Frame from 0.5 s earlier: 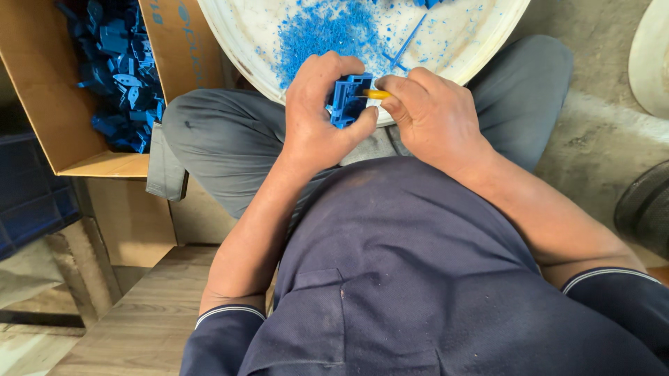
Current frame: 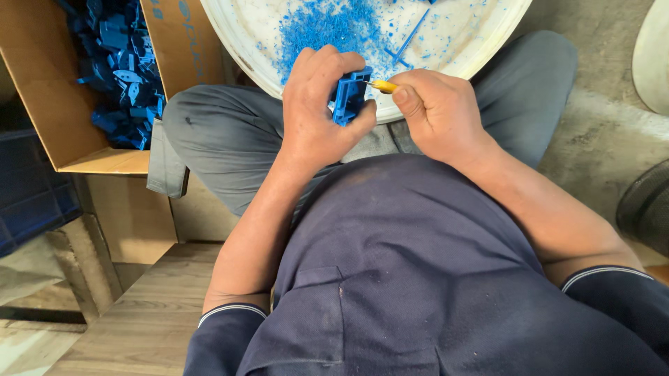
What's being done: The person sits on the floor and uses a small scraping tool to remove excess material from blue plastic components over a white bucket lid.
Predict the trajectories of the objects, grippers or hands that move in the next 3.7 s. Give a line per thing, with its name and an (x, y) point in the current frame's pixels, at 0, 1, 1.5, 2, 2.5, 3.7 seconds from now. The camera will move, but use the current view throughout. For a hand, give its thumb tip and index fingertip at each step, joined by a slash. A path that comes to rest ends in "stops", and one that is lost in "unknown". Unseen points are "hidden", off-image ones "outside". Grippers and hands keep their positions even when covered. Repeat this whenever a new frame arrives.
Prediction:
yellow-handled scraping knife: (384, 87) (377, 95) (372, 99) (371, 86) stops
left hand: (367, 102)/(360, 70) (366, 104)/(364, 72) (360, 110)/(360, 80) (371, 100)/(353, 67) (382, 98)/(350, 59) (385, 91)/(355, 56)
right hand: (390, 91)/(390, 88) (385, 96)/(389, 96) (378, 102)/(384, 103) (377, 98)/(371, 63) (389, 85)/(387, 99) (382, 94)/(377, 90)

